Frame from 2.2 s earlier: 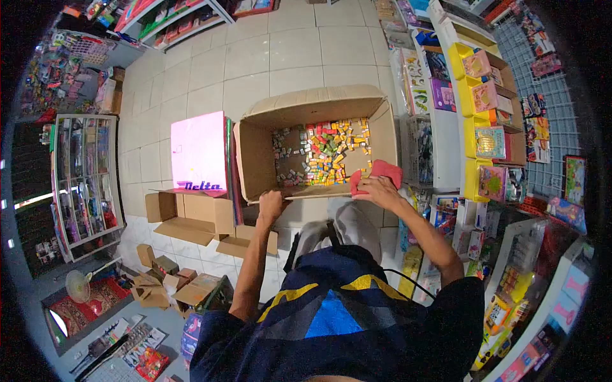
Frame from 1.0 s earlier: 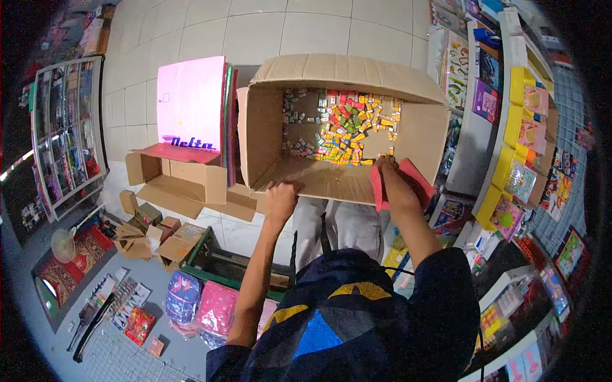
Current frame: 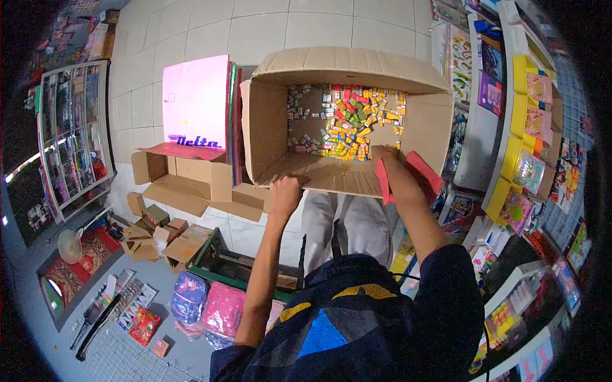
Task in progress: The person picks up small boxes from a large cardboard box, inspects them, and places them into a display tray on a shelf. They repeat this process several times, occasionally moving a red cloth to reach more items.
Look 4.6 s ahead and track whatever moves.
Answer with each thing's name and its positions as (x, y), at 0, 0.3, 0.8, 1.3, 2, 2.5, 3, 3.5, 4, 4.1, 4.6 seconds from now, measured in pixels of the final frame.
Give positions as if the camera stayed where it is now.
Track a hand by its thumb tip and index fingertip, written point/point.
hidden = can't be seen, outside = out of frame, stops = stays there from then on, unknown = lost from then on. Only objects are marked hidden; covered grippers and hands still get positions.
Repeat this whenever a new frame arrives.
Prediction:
small yellow-black boxes: hidden hidden (355, 136) (306, 237) (369, 319) (380, 345) (368, 354) (379, 351) (387, 351) (388, 349) (401, 341)
small yellow-black box: hidden hidden hidden (280, 238) (360, 306) (377, 337) (363, 344) (384, 352) (392, 345) stops
left hand: (296, 187)/(302, 183) (297, 187)/(304, 181) (317, 199)/(308, 170) (275, 242)/(276, 228) (359, 310)/(360, 302) (379, 341)/(381, 335) (367, 346)/(371, 341) (380, 354)/(383, 350) (388, 349)/(391, 344) stops
right hand: (380, 159)/(384, 156) (380, 161)/(385, 157) (349, 151)/(354, 140) (298, 243)/(299, 223) (368, 326)/(376, 316) (369, 346)/(386, 343) (361, 353)/(371, 351) (378, 353)/(385, 351) (383, 352)/(390, 349) (384, 349)/(390, 347) (397, 340)/(401, 341)

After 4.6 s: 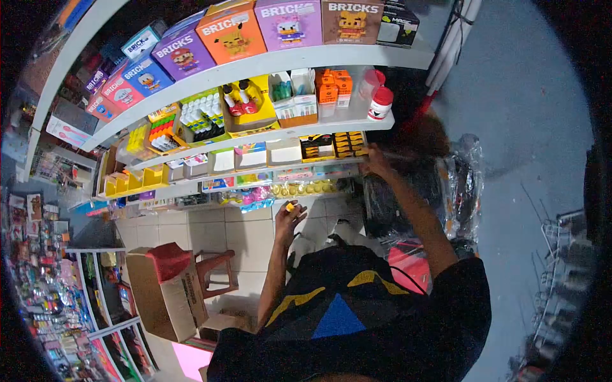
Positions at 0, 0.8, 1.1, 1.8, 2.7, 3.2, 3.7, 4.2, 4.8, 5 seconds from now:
small yellow-black box: (290, 206) (287, 214) (304, 198) (341, 169) (348, 146) hidden hidden hidden hidden hidden
left hand: (298, 208)/(296, 203) (292, 214)/(293, 211) (297, 201)/(298, 198) (338, 174)/(334, 172) (310, 300)/(308, 300) (288, 280)/(288, 279) (296, 312)/(300, 311) (280, 318)/(285, 316) (180, 320)/(173, 329) (166, 315)/(155, 318)
right hand: (362, 159)/(362, 151) (366, 157)/(362, 149) (361, 161)/(359, 151) (346, 177)/(341, 167) (346, 135)/(349, 128) (314, 205)/(313, 202) (297, 215)/(299, 217) (187, 252)/(185, 260) (138, 266)/(142, 265) (147, 273)/(147, 270)

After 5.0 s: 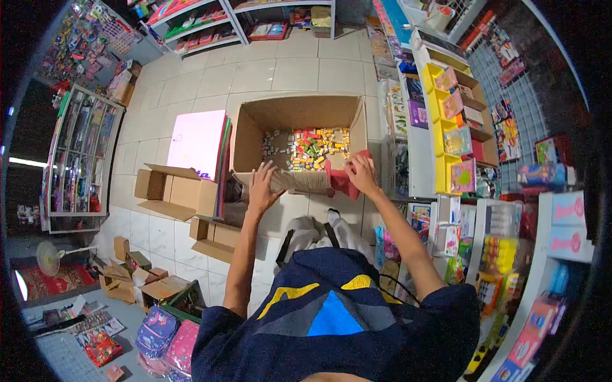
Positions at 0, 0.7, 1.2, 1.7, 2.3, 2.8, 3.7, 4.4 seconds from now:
small yellow-black boxes: hidden hidden hidden (318, 158) (318, 152) (317, 161) (297, 118) (293, 152)
left hand: (284, 189)/(276, 168) (278, 173)/(274, 172) (274, 172)/(278, 171) (273, 168)/(279, 166) (273, 168)/(273, 169) (273, 170)/(279, 169) (292, 122)/(294, 122) (283, 158)/(281, 152)
right hand: (347, 166)/(350, 164) (338, 160)/(339, 161) (326, 164)/(324, 158) (316, 169)/(317, 163) (320, 155)/(318, 153) (317, 165)/(321, 162) (299, 126)/(300, 117) (300, 159)/(306, 154)

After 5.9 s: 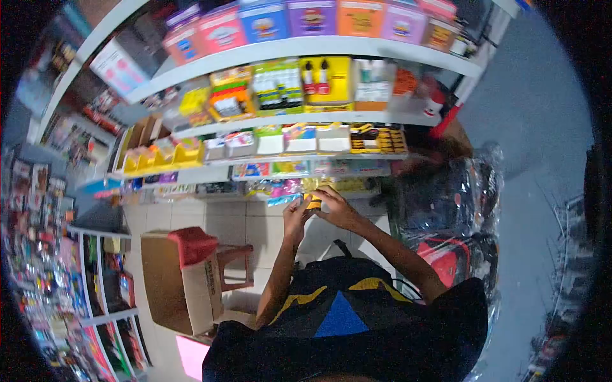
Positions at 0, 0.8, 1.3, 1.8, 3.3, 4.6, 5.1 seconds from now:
small yellow-black boxes: (314, 202) (395, 161) (394, 140) (388, 140) (401, 146) hidden hidden
left hand: (308, 200)/(310, 199) (355, 187)/(353, 191) (321, 264)/(319, 267) (333, 278)/(330, 279) (327, 265)/(325, 264) (306, 303)/(308, 303) (314, 315)/(317, 313)
right hand: (316, 213)/(313, 193) (394, 170)/(398, 157) (393, 145)/(394, 134) (388, 141)/(391, 129) (401, 153)/(404, 151) (321, 223)/(320, 221) (273, 248)/(271, 247)

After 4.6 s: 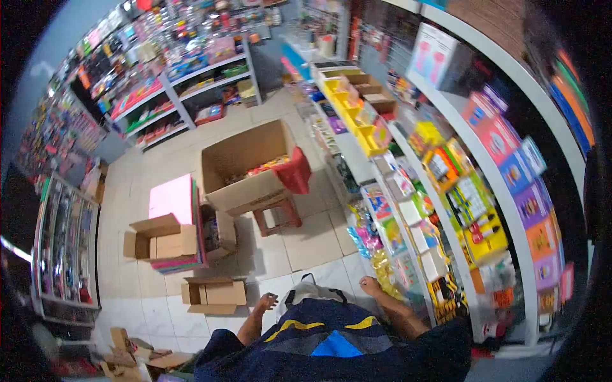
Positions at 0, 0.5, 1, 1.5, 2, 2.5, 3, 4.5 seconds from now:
left hand: (278, 295)/(277, 297) (266, 305)/(267, 307) (231, 245)/(230, 246) (204, 187)/(193, 188) (209, 189)/(203, 189) stops
right hand: (360, 284)/(360, 283) (323, 250)/(322, 248) (307, 166)/(308, 166) (300, 139)/(302, 139) (287, 137)/(288, 133) (282, 174)/(281, 174) (283, 168)/(282, 164) (284, 173)/(283, 170)

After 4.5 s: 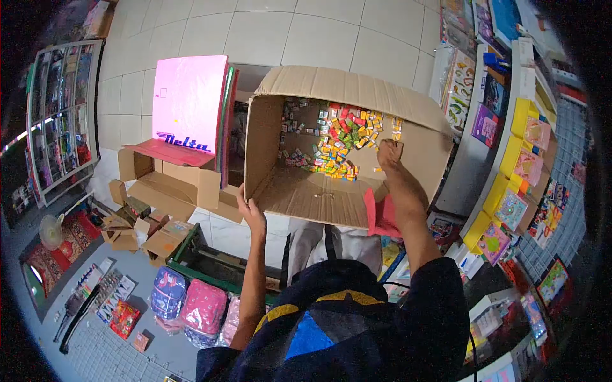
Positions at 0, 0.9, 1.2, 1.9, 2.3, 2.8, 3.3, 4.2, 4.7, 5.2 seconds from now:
small yellow-black box: hidden hidden (362, 149) (333, 172) (328, 200) (366, 247) (341, 269) (335, 333) (335, 348) (355, 349)
small yellow-black box: hidden hidden hidden hidden (307, 201) (292, 204) (340, 234) (348, 327) (339, 343) (359, 345)
left hand: (252, 200)/(245, 184) (251, 200)/(246, 185) (251, 200)/(246, 185) (319, 187)/(315, 182) (311, 202)/(312, 199) (303, 206)/(301, 203) (345, 243)/(344, 236) (349, 327)/(350, 323) (342, 346)/(343, 341) (363, 346)/(367, 341)
right hand: (381, 151)/(383, 146) (373, 146)/(368, 138) (363, 156)/(367, 148) (330, 182)/(335, 175) (323, 210)/(325, 199) (371, 249)/(369, 236) (341, 266)/(338, 258) (333, 334)/(337, 328) (332, 348)/(337, 347) (351, 348)/(357, 349)

